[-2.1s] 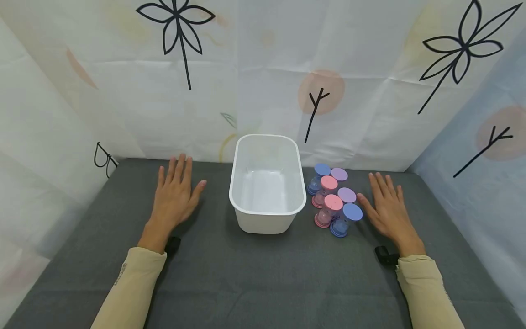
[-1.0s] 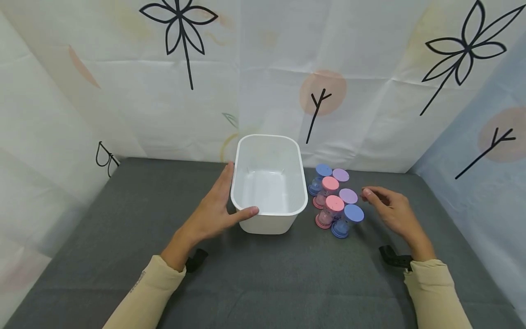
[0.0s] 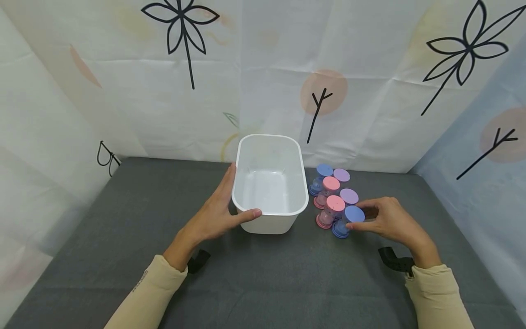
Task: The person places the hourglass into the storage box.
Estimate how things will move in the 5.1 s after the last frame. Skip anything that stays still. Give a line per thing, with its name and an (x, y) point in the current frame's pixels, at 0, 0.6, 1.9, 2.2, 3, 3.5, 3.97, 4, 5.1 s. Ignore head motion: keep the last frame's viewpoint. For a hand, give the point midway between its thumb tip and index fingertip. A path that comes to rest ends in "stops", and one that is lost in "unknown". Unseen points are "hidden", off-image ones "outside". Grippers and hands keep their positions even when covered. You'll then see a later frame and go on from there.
blue hourglass: (348, 223) (364, 215) (292, 152) (271, 151) (258, 163) (259, 166) (257, 169) stops
right hand: (350, 220) (371, 212) (286, 136) (261, 135) (248, 156) (248, 159) (250, 162) stops

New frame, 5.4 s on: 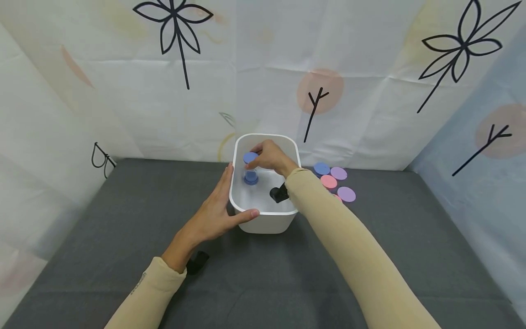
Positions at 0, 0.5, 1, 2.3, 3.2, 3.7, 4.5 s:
purple hourglass: (343, 201) (343, 201) (343, 201) (343, 201) (343, 201) (339, 204) (358, 191)
right hand: (246, 161) (248, 156) (252, 148) (333, 163) (346, 191) (344, 198) (364, 182)

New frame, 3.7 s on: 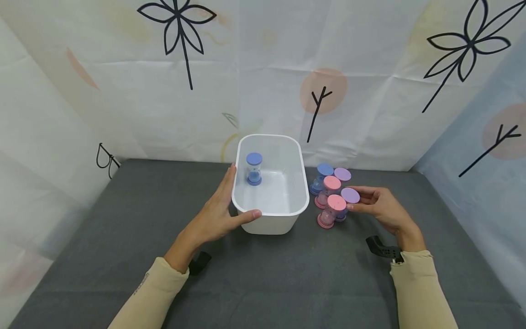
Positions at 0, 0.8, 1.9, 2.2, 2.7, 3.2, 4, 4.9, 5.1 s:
purple hourglass: (345, 205) (365, 190) (365, 186) (365, 186) (359, 181) (324, 162) (270, 165) (260, 181) (258, 183)
right hand: (348, 198) (369, 182) (370, 173) (368, 173) (363, 168) (322, 149) (256, 156) (251, 174) (250, 175)

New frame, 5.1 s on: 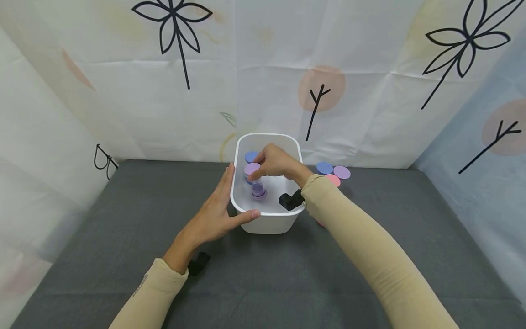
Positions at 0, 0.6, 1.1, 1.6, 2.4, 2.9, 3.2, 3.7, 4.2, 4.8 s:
right hand: (248, 175) (247, 173) (247, 176) (246, 175) (253, 159) (288, 145) (316, 159) (340, 183) (343, 190) (332, 205)

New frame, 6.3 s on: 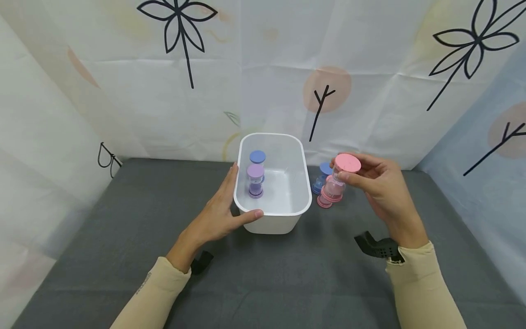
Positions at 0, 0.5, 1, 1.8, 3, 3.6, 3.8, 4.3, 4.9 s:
pink hourglass: (339, 178) (296, 154) (281, 162) (274, 174) (269, 177) stops
right hand: (339, 167) (290, 136) (272, 149) (269, 168) (269, 172) (276, 156) (289, 153) (331, 168) (340, 181)

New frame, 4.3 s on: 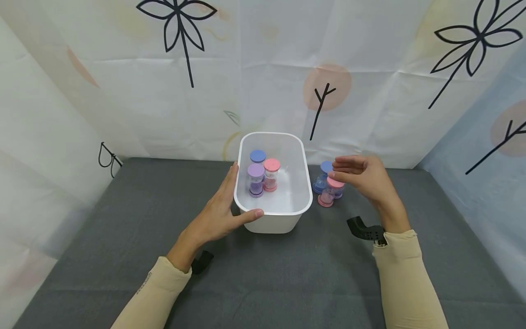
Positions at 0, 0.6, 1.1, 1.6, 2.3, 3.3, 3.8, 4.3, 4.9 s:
pink hourglass: (330, 192) (330, 192) (330, 192) (332, 187) (349, 172) (272, 175) (265, 187) (264, 192) (257, 195)
right hand: (332, 167) (340, 180) (333, 186) (334, 180) (355, 156) (261, 169) (251, 187) (252, 195) (253, 193)

